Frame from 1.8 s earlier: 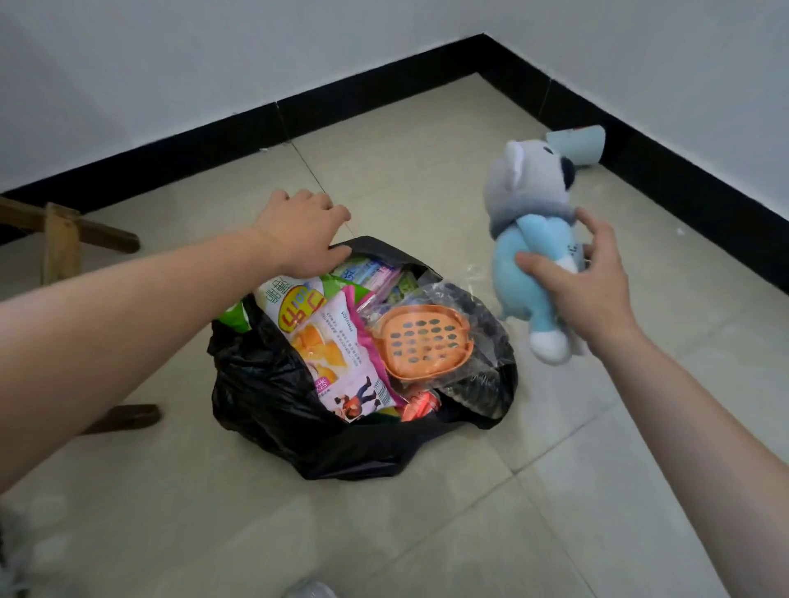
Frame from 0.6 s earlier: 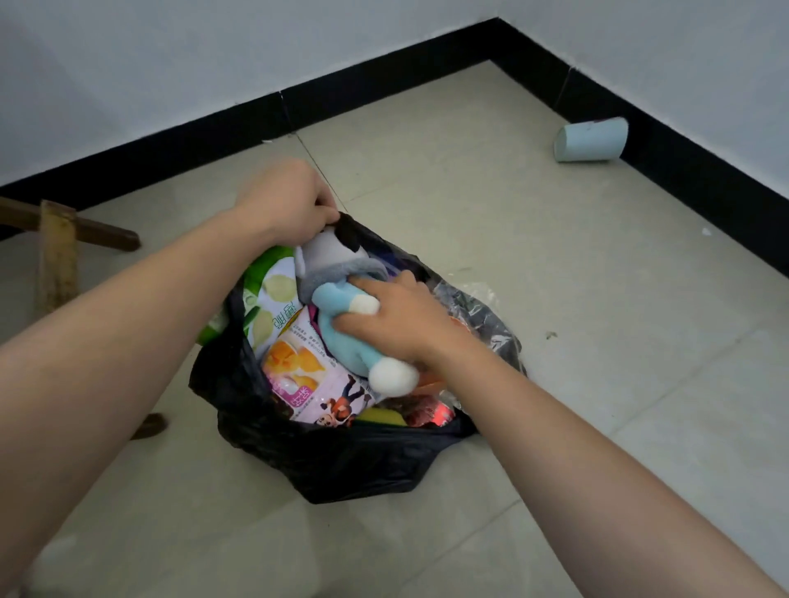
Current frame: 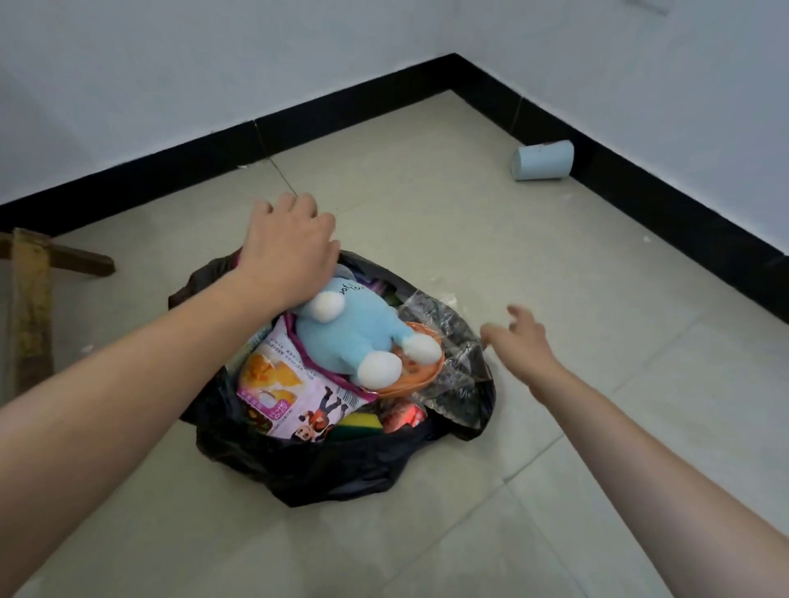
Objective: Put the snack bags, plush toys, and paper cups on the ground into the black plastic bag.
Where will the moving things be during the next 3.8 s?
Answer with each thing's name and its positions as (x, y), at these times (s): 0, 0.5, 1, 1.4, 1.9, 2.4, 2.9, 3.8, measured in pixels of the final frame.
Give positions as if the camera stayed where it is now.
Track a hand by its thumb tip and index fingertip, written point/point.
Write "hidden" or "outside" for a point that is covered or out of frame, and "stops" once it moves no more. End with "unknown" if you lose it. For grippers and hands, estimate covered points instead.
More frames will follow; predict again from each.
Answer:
blue and grey plush koala: (343, 321) (326, 303) (326, 304) (317, 302) (314, 303) (308, 291) (335, 303) (379, 314)
black plastic bag: (339, 395) (349, 384) (347, 383) (345, 382) (344, 383) (356, 367) (366, 362) (395, 356)
left hand: (335, 239)/(321, 227) (425, 367)/(425, 306) (431, 359)/(410, 310) (429, 347)/(407, 294) (422, 357)/(416, 275) (429, 337)/(423, 249) (440, 341)/(451, 287) (480, 236)/(466, 219)
right hand: (484, 337)/(507, 314) (521, 338)/(507, 343) (514, 338)/(514, 349) (498, 299)/(513, 293) (492, 317)/(489, 332) (510, 183)/(492, 221) (534, 217)/(536, 232) (547, 265)/(555, 250)

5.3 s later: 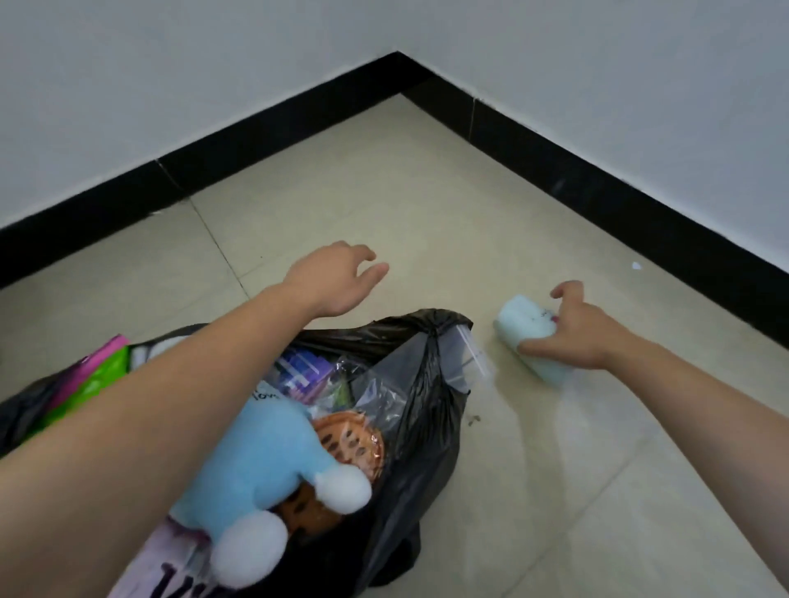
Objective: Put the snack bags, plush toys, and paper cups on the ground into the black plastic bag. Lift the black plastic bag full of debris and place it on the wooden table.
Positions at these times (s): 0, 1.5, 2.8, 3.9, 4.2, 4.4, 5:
blue and grey plush koala: (253, 450) (253, 450) outside outside hidden hidden hidden
light blue paper cup: (534, 337) (340, 371) (177, 469) outside hidden hidden hidden
black plastic bag: (284, 469) (280, 487) outside (40, 589) hidden hidden hidden
left hand: (384, 263)/(368, 255) (216, 304)/(226, 302) outside unknown
right hand: (517, 344)/(552, 298) (412, 400)/(427, 394) (135, 242)/(106, 255) unknown

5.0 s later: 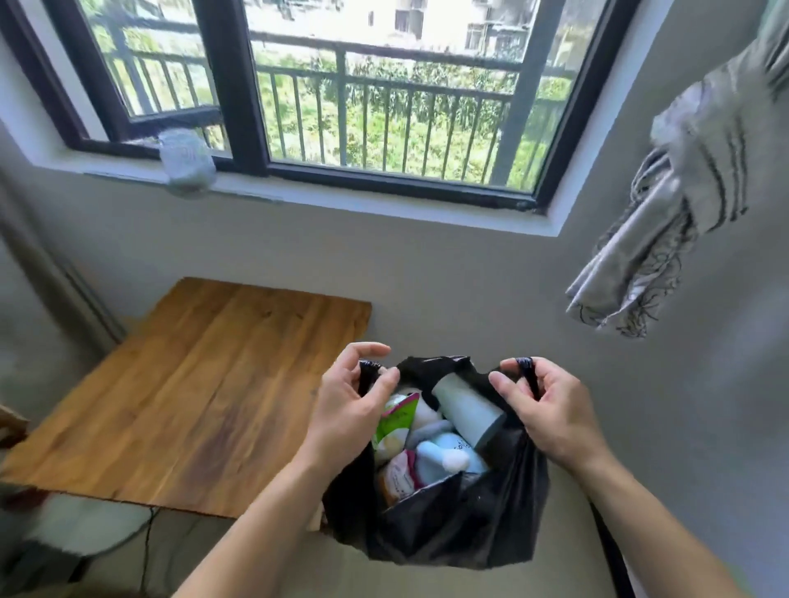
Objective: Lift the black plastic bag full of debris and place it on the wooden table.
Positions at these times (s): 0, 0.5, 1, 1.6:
blue and grey plush koala: (441, 451) (316, 302) (279, 239) (272, 257)
light blue paper cup: (467, 409) (329, 267) (285, 210) (286, 230)
black plastic bag: (438, 475) (309, 304) (277, 231) (271, 256)
left hand: (397, 372)/(393, 355) (270, 245)/(265, 232) (238, 202)/(233, 188) (234, 243)/(223, 231)
right hand: (495, 378)/(503, 378) (338, 243)/(347, 244) (290, 205)/(294, 198) (304, 232)/(307, 229)

